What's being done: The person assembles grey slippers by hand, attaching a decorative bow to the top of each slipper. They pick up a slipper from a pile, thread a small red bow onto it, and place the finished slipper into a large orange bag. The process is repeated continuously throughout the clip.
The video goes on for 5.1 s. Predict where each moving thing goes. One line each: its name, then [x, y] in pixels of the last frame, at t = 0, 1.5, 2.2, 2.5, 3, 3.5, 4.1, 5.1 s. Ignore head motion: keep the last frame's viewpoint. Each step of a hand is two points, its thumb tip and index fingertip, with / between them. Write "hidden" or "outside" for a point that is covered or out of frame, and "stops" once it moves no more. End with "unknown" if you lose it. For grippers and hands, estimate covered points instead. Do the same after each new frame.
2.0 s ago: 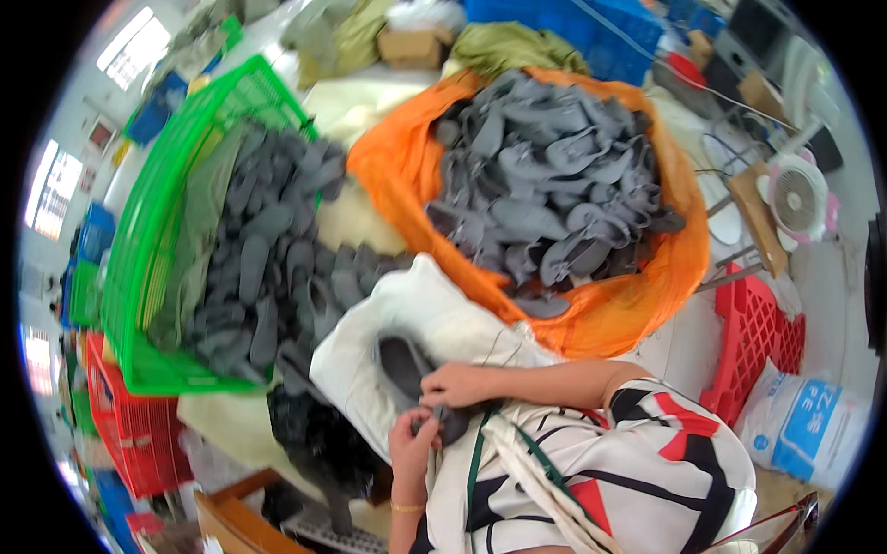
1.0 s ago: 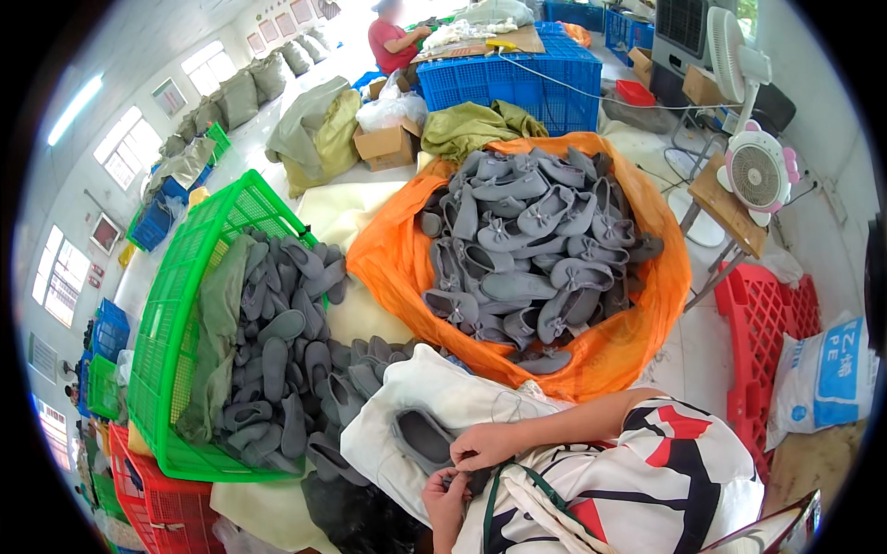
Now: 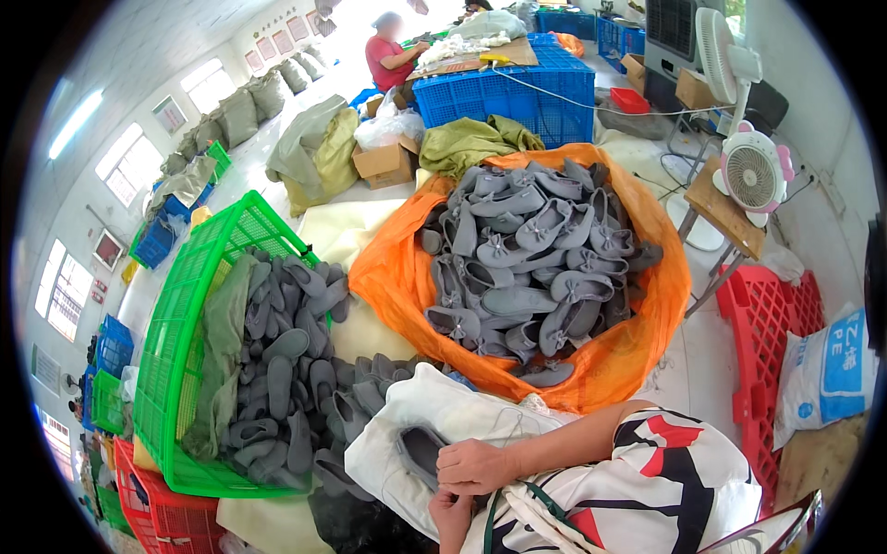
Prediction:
sewing needle with thread: hidden [563, 217] [469, 462] [476, 471] [465, 438] [472, 475] stops
right hand: [447, 485]/[457, 478] [574, 204]/[571, 214] [487, 462]/[478, 460] [483, 468]/[482, 465] [471, 441]/[469, 440] [481, 467]/[477, 469] [480, 467]/[477, 470] [474, 478]/[472, 472]

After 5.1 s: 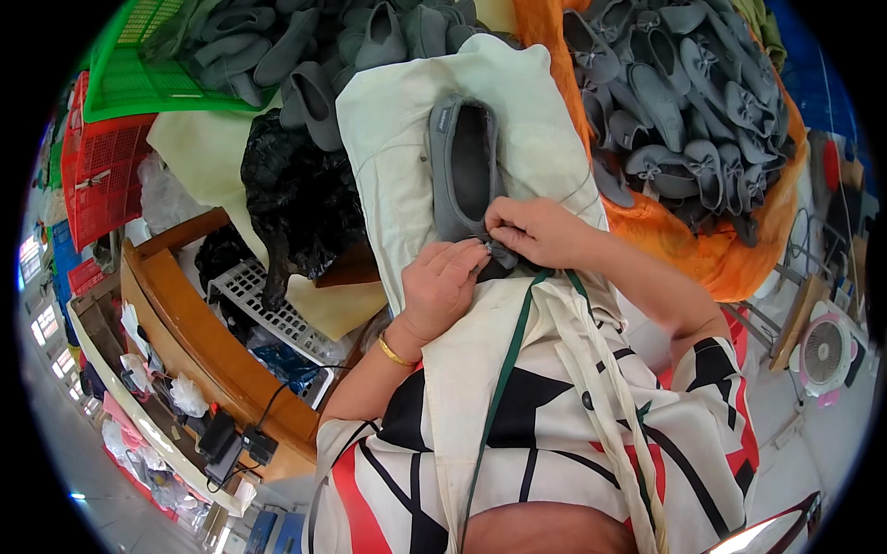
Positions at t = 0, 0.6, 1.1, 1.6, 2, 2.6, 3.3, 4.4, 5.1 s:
grey slipper with bow: [466, 180] [465, 170] [470, 165] [467, 172] [470, 192] [479, 194] [466, 177] [468, 196] [477, 191]
sewing needle with thread: [488, 234] hidden hidden hidden hidden hidden hidden [488, 236] [697, 132]
left hand: [479, 260]/[482, 251] [471, 254]/[476, 248] [449, 253]/[455, 249] [460, 263]/[467, 254] [471, 256]/[471, 247] [475, 256]/[471, 249] [456, 246]/[452, 231] [469, 260]/[463, 248] [468, 255]/[462, 243]
right hand: [497, 236]/[497, 225] [464, 231]/[474, 218] [442, 236]/[449, 224] [449, 225]/[456, 221] [561, 92]/[560, 109] [724, 106]/[723, 101] [472, 255]/[478, 238] [502, 239]/[499, 234] [705, 132]/[696, 134]

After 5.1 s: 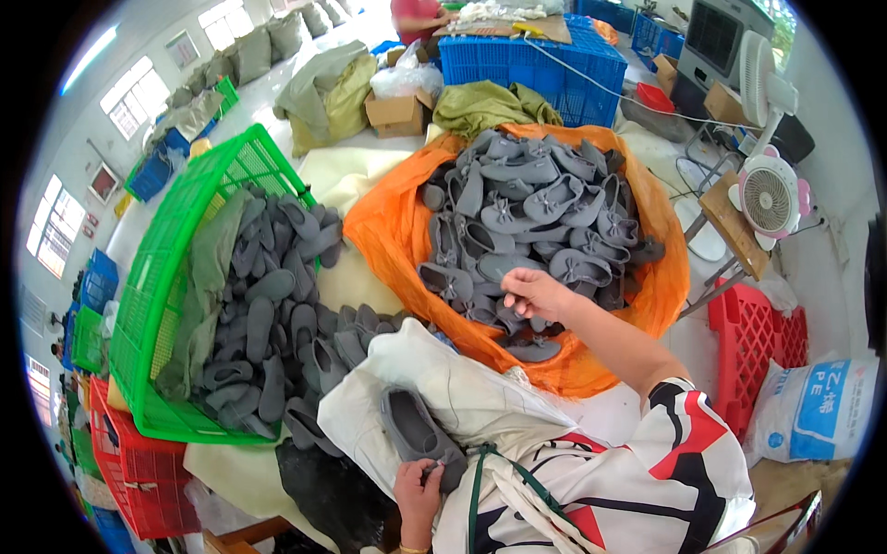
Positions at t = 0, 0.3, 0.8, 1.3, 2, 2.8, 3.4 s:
sewing needle with thread: [503, 288] [562, 222] hidden hidden [447, 458] stops
right hand: [506, 282]/[505, 289] [561, 214]/[560, 219] [509, 244]/[510, 248] [429, 440]/[428, 441] [459, 456]/[456, 454] [465, 457]/[457, 456] [457, 464]/[456, 456]

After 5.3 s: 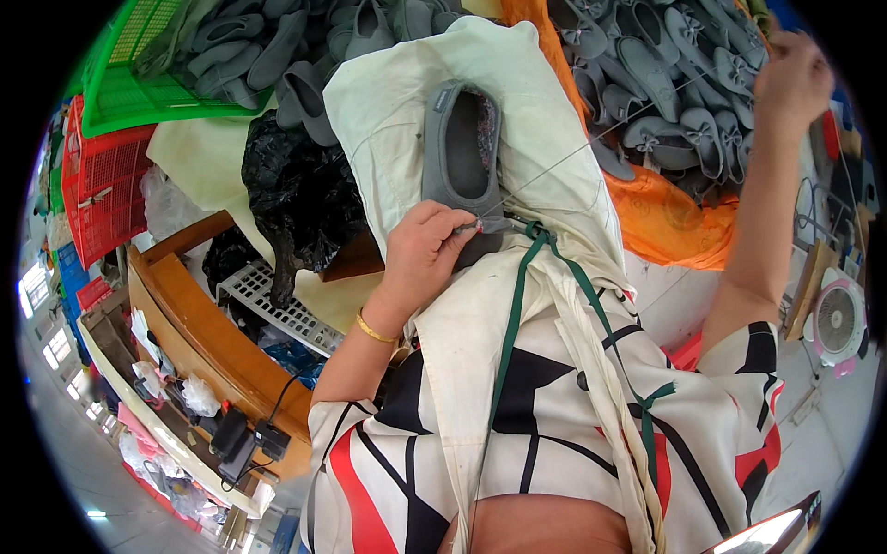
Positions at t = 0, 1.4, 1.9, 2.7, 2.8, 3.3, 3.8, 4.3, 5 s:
grey slipper with bow: [463, 166] [450, 179] [461, 173] [424, 170] stops
sewing needle with thread: [766, 48] hidden [476, 149] [594, 104] [562, 81] [410, 141] [407, 143] [452, 126] [454, 136]
left hand: [469, 235]/[469, 221] [461, 233]/[463, 221] [468, 255]/[434, 246] [360, 106]/[345, 94] [366, 123]/[348, 117] [404, 163]/[388, 155] [401, 164]/[389, 154] [379, 136]/[389, 146] [373, 133]/[380, 145]
right hand: [792, 39]/[780, 35] [442, 101]/[460, 135] [486, 90]/[481, 135] [603, 98]/[610, 97] [568, 90]/[572, 86] [428, 146]/[415, 128] [417, 150]/[420, 134] [462, 126]/[486, 121] [464, 139]/[480, 129]

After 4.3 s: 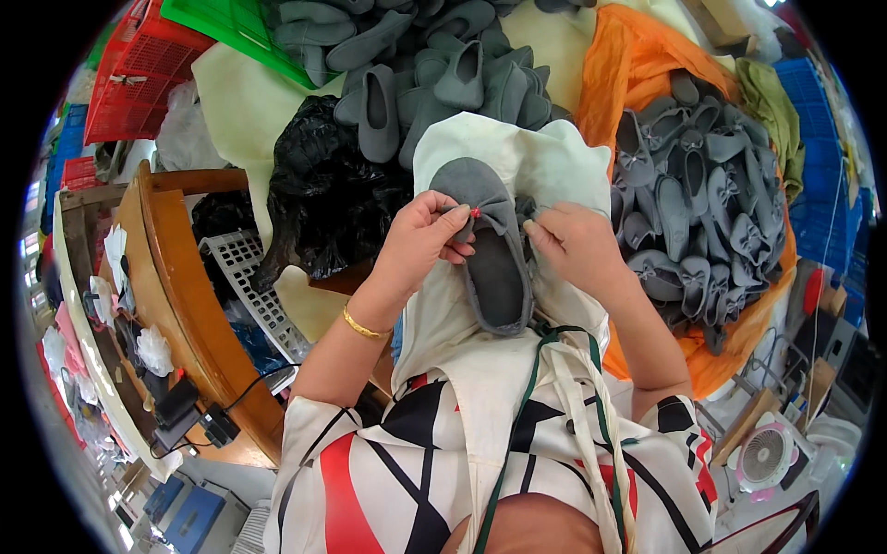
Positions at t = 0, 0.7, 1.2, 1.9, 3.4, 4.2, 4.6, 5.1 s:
sewing needle with thread: [524, 224] [517, 229] [517, 179] hidden [555, 267] [471, 228] stops
left hand: [463, 205]/[464, 215] [457, 197]/[455, 209] [460, 196]/[456, 209] [458, 203]/[453, 214] [491, 207]/[453, 202] [452, 212]/[446, 218] stops
right hand: [533, 229]/[552, 233] [524, 236]/[540, 233] [562, 152]/[546, 168] [579, 228]/[574, 256] [566, 269]/[562, 263] [487, 240]/[486, 235] [487, 240]/[483, 234] [481, 229]/[482, 224]

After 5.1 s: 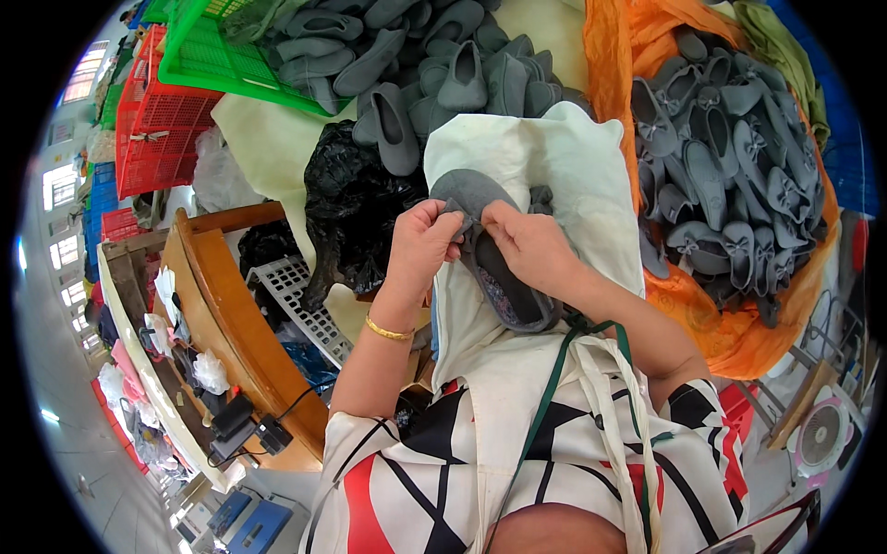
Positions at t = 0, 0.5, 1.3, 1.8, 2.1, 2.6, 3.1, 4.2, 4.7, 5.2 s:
grey slipper with bow: [493, 258] [499, 256] [502, 261] [500, 261] [506, 249] [506, 249] [505, 248] [498, 261] [495, 311] [522, 305]
sewing needle with thread: [480, 224] [481, 220] [477, 209] [501, 200] [515, 195] [774, 191] [519, 195] [478, 192] [511, 280] [607, 292]
left hand: [460, 213]/[462, 219] [459, 214]/[462, 218] [462, 212]/[466, 218] [474, 211]/[475, 220] [475, 208]/[477, 215] [477, 207]/[475, 214] [463, 215]/[456, 234] [468, 223]/[469, 194] [515, 247]/[528, 234] [557, 255]/[541, 265]
right hand: [493, 227]/[494, 222] [497, 223]/[495, 223] [486, 211]/[487, 205] [470, 191]/[475, 195] [530, 170]/[526, 188] [798, 191]/[797, 194] [528, 204]/[528, 196] [499, 161]/[495, 181] [533, 274]/[528, 300] [606, 293]/[620, 290]

